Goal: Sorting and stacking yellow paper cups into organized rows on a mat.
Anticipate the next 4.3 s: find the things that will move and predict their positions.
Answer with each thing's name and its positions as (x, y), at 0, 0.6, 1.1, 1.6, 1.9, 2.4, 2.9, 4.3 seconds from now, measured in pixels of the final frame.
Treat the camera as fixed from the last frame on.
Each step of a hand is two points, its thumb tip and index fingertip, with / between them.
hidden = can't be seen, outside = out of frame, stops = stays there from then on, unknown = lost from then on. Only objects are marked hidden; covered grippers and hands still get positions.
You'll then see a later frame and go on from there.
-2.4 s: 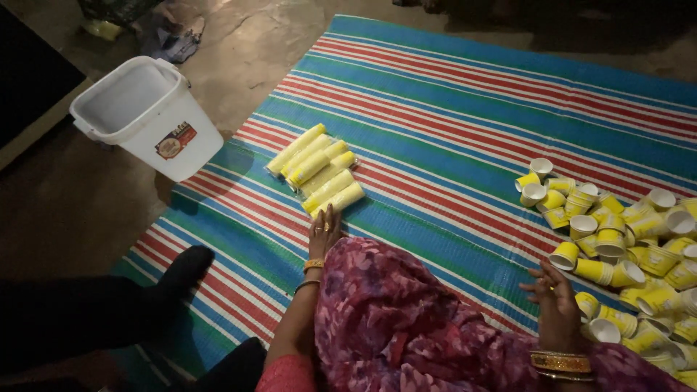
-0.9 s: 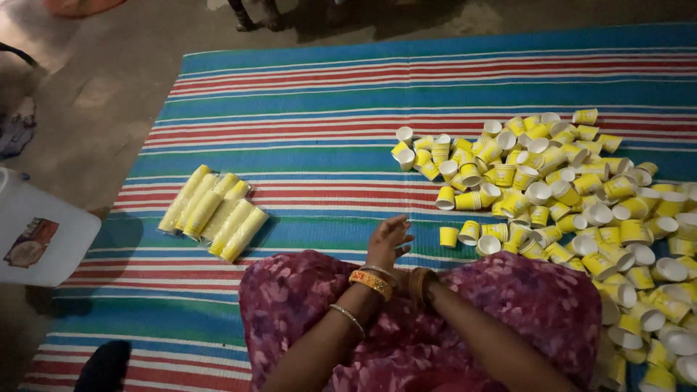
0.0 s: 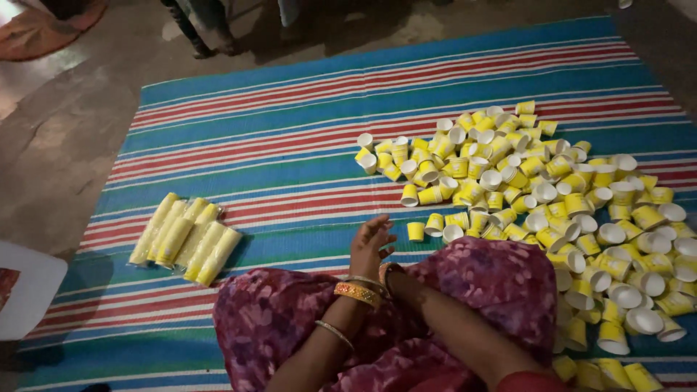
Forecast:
yellow paper cup (base of nested stack): (416, 231) (416, 231) (416, 231) (416, 231) (407, 230) (391, 228) (352, 229) (316, 228)
left hand: (384, 228)/(387, 219) (386, 226)/(388, 217) (372, 224)/(374, 216) (366, 224)/(366, 216) (336, 225)/(337, 219) (357, 233)/(361, 230) (360, 235)/(359, 221) (329, 230)/(318, 220)
right hand: (390, 247)/(392, 233) (390, 244)/(388, 222) (390, 262)/(387, 250) (375, 276)/(370, 269) (392, 244)/(394, 240) (397, 228)/(400, 228) (373, 233)/(370, 232) (524, 205)/(546, 186)

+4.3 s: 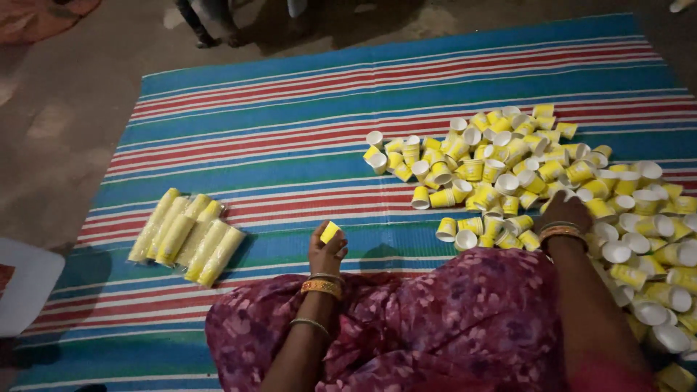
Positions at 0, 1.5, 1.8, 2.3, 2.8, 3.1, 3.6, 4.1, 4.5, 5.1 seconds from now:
yellow paper cup (base of nested stack): (331, 233) (364, 239) (370, 241) (372, 251) (365, 248) stops
yellow paper cup: hidden hidden hidden hidden hidden hidden hidden hidden (562, 203) (380, 226)
left hand: (339, 233)/(328, 221) (375, 240)/(371, 223) (367, 234)/(373, 229) (373, 236)/(377, 238) (375, 236)/(377, 242) (375, 236)/(376, 245) (367, 230)/(372, 241) (362, 227)/(369, 233) (357, 225)/(369, 228) (362, 228)/(376, 230)
right hand: (538, 215)/(562, 197) (387, 243)/(382, 236) (387, 240)/(383, 232) (383, 243)/(378, 232) (379, 245)/(379, 232) (381, 247)/(379, 235) (419, 223)/(417, 215) (590, 220)/(614, 219) (556, 207)/(570, 208) (388, 228)/(383, 221)

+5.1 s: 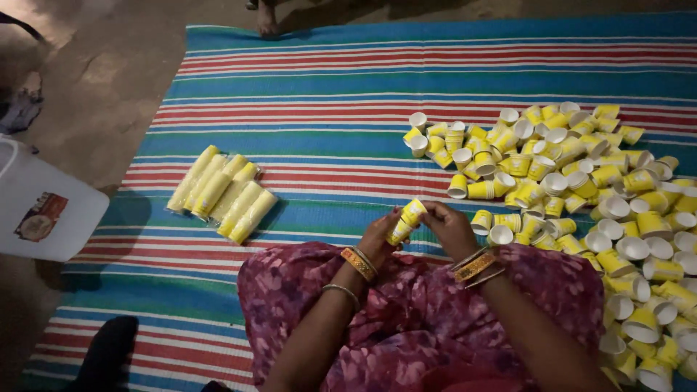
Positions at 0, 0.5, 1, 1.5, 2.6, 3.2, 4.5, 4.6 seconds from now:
left hand: (395, 211)/(408, 215) (395, 210)/(409, 216) (392, 209)/(407, 210) (398, 213)/(409, 213) (406, 221)/(408, 218) (387, 209)/(399, 210) stops
right hand: (422, 214)/(417, 207) (411, 224)/(413, 199) (408, 231)/(414, 199) (406, 233)/(411, 203) (417, 226)/(411, 219) (582, 200)/(585, 198) (602, 233)/(608, 232) (591, 223)/(597, 219)

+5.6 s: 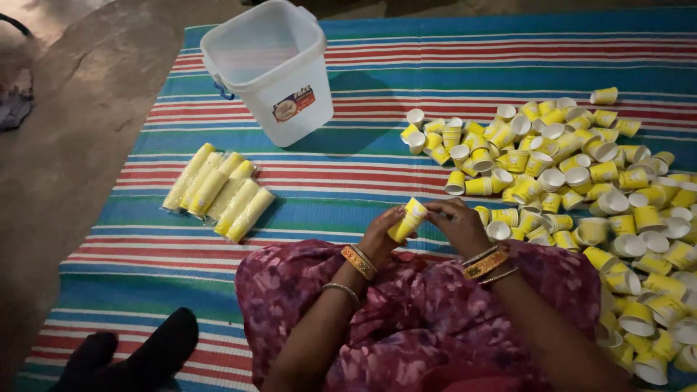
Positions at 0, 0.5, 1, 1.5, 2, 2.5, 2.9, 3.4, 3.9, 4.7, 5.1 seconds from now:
yellow paper cup (base of nested stack): (402, 228) (400, 225) (401, 225) (397, 220) (391, 216) (392, 217) (397, 216) (408, 227) stops
yellow paper cup: hidden hidden hidden hidden hidden hidden (607, 192) (427, 198) (423, 212) (413, 220) hidden
left hand: (399, 211)/(411, 208) (392, 204)/(412, 207) (396, 210)/(410, 210) (392, 206)/(404, 206) (383, 200)/(400, 200) (380, 200)/(400, 203) (386, 201)/(405, 202) (403, 211)/(417, 214) stops
right hand: (427, 215)/(425, 205) (414, 233)/(431, 194) (424, 225)/(432, 195) (559, 186)/(557, 179) (598, 199)/(609, 197) (570, 218)/(591, 204) (581, 203)/(599, 200) (437, 201)/(435, 185) (431, 215)/(425, 199) (425, 220)/(423, 215) (425, 220)/(423, 219)

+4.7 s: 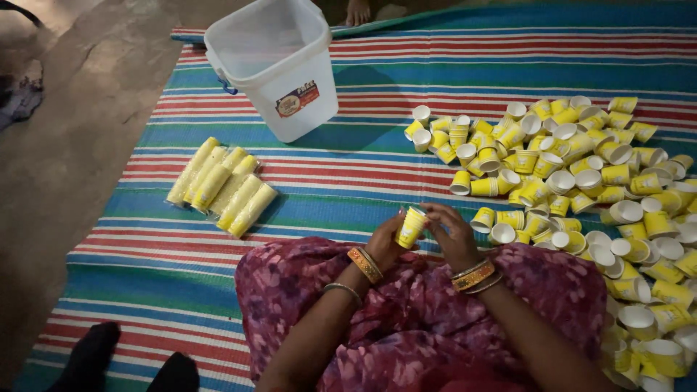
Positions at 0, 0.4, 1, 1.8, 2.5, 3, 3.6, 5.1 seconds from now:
yellow paper cup (base of nested stack): (409, 231) (413, 230) (403, 225) (395, 225) (394, 223) (395, 222) (397, 222) (410, 237)
yellow paper cup: hidden hidden hidden hidden hidden hidden (612, 192) (431, 210)
left hand: (402, 213)/(417, 215) (407, 212)/(420, 217) (397, 206)/(413, 209) (392, 208)/(405, 209) (391, 207)/(404, 207) (391, 204)/(405, 205) (391, 206)/(406, 205) (414, 215)/(423, 216)
right hand: (427, 222)/(425, 216) (426, 221)/(424, 221) (520, 192)/(518, 186) (590, 208)/(589, 200) (592, 200)/(608, 199) (592, 196)/(628, 203) (590, 189)/(624, 189) (431, 215)/(431, 192)

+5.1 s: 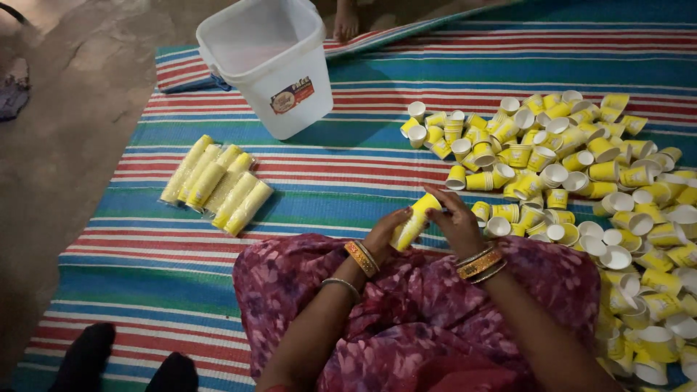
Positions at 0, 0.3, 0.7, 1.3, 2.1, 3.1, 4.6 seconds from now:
yellow paper cup (base of nested stack): (406, 233) (407, 234) (407, 233) (402, 222) (396, 223) (390, 221) (405, 224)
left hand: (409, 211)/(419, 211) (406, 207)/(424, 214) (407, 211)/(419, 215) (393, 202)/(412, 206) (389, 202)/(409, 202) (383, 195)/(405, 197) (401, 200)/(423, 200)
right hand: (427, 211)/(426, 187) (427, 210)/(424, 188) (423, 213)/(416, 195) (407, 233)/(425, 194) (514, 169)/(516, 166) (604, 216)/(620, 214) (440, 210)/(444, 182)

